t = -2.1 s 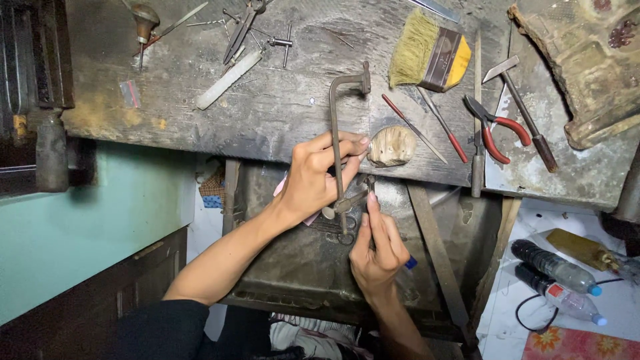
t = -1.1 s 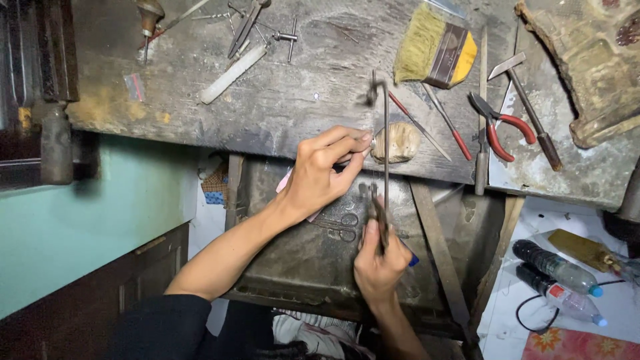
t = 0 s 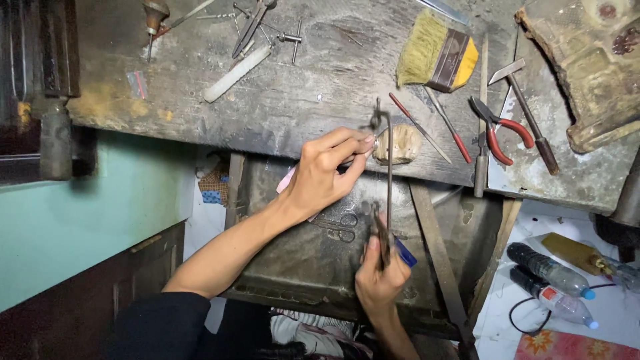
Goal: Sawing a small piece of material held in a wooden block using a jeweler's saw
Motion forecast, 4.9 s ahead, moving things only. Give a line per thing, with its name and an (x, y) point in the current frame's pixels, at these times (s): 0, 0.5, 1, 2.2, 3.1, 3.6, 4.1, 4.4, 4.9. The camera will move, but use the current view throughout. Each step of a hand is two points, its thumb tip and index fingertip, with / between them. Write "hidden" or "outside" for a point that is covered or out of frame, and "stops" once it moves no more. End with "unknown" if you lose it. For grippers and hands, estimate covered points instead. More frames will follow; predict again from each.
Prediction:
metal-framed jeweler's saw: (389, 203) (392, 185) (405, 203) (385, 177) (381, 198) (384, 183) (386, 200) (393, 181) (398, 181)
right hand: (372, 240)/(382, 222) (371, 226)/(380, 207) (377, 237)/(385, 223) (372, 219)/(369, 228) (368, 240)/(375, 226) (367, 225)/(375, 208) (369, 241)/(376, 230) (375, 226)/(380, 208) (374, 226)/(381, 209)

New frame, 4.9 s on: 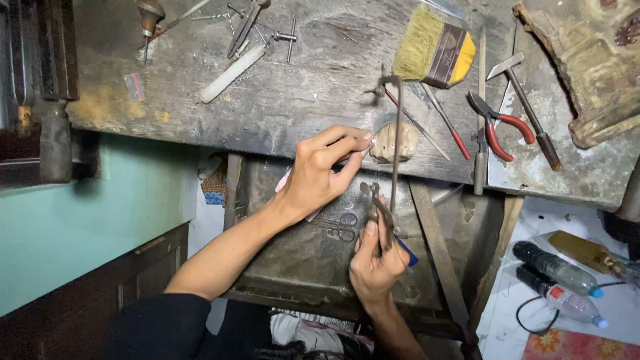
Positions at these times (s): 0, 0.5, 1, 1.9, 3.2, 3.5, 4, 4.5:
metal-framed jeweler's saw: (395, 180) (388, 183) (380, 184) (376, 189) (372, 198) (373, 197) (384, 185) (382, 178)
right hand: (371, 226)/(378, 209) (366, 228)/(374, 210) (363, 226)/(371, 211) (361, 228)/(358, 224) (349, 237)/(360, 220) (350, 237)/(361, 217) (360, 227)/(371, 207) (361, 221)/(371, 202)

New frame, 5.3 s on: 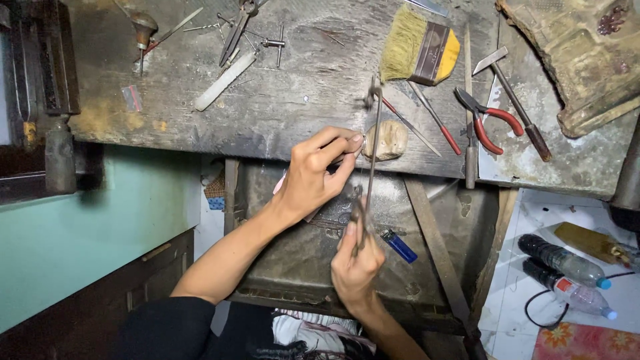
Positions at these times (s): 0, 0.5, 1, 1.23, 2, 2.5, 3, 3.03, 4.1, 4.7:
metal-framed jeweler's saw: (370, 185) (386, 204) (438, 199) (433, 198) (383, 190) (371, 172) (371, 181) (371, 180) (372, 176) (380, 193)
right hand: (352, 228)/(360, 207) (353, 244)/(364, 229) (402, 234)/(417, 217) (401, 230)/(383, 238) (385, 232)/(383, 218) (375, 209)/(374, 191) (364, 224)/(376, 204) (364, 221)/(374, 202) (363, 219)/(371, 202) (363, 238)/(371, 223)

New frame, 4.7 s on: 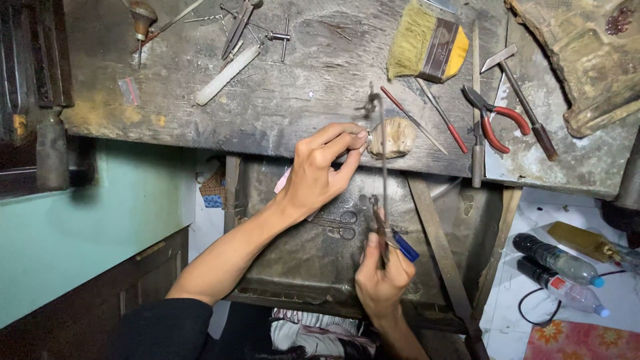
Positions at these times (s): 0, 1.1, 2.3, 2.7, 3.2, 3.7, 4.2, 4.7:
metal-framed jeweler's saw: (385, 192) (378, 191) (381, 191) (377, 176) (378, 182) (380, 190) (378, 197) (378, 181)
right hand: (368, 238)/(376, 222) (364, 233)/(363, 233) (362, 229)/(369, 212) (367, 221)/(364, 222) (366, 225)/(372, 209) (370, 233)/(379, 212) (366, 243)/(363, 242) (363, 226)/(365, 212)

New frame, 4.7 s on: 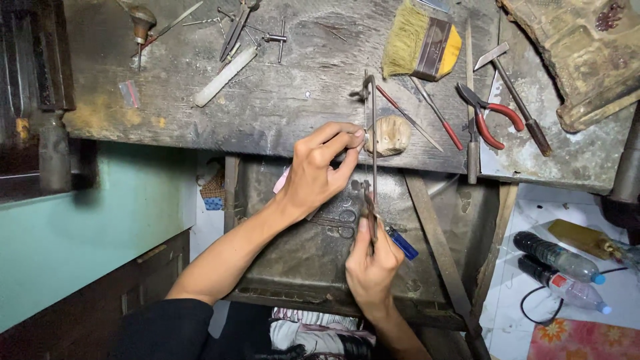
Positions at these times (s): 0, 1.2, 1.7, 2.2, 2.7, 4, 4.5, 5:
metal-framed jeweler's saw: (375, 178) (376, 175) (375, 187) (376, 174) (416, 191) (365, 198) (392, 196) (463, 196)
small silver ring: (365, 136) (365, 137) (365, 134) (366, 136) (365, 137) (349, 133) (349, 133) hidden
white wax candle: (225, 76) (225, 76) (225, 76) (225, 76) (225, 76) (330, 229) (276, 129) (230, 90)
left hand: (357, 142)/(358, 144) (356, 141)/(363, 136) (357, 141)/(362, 137) (358, 144)/(361, 141) (357, 144)/(362, 135) (322, 232)/(338, 230) (261, 151)/(271, 140) (364, 137)/(367, 126)
right hand: (362, 223)/(363, 209) (365, 221)/(366, 208) (363, 232)/(370, 214) (363, 220)/(362, 213) (380, 236)/(386, 219) (362, 259)/(367, 239) (374, 259)/(383, 241) (400, 257)/(431, 229)

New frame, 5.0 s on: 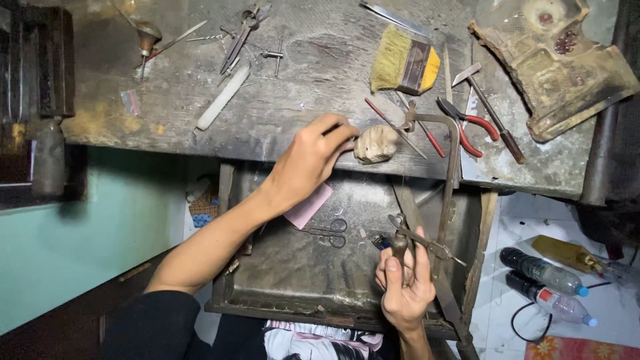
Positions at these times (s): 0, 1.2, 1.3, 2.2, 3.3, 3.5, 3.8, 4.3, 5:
metal-framed jeweler's saw: (447, 200) (377, 168) (378, 167) (367, 168) (366, 172) (364, 181) (363, 179) (369, 172) (370, 170)
left hand: (355, 143)/(357, 133) (353, 142)/(352, 142) (353, 137)/(352, 135) (351, 132)/(349, 134) stops
right hand: (391, 261)/(419, 232) (370, 210)/(372, 201) (371, 209)/(370, 204) (365, 210)/(372, 194) (359, 215)/(369, 198) (362, 227)/(363, 212) (359, 222)/(366, 202) (364, 217)/(362, 212) (368, 217)/(367, 212)

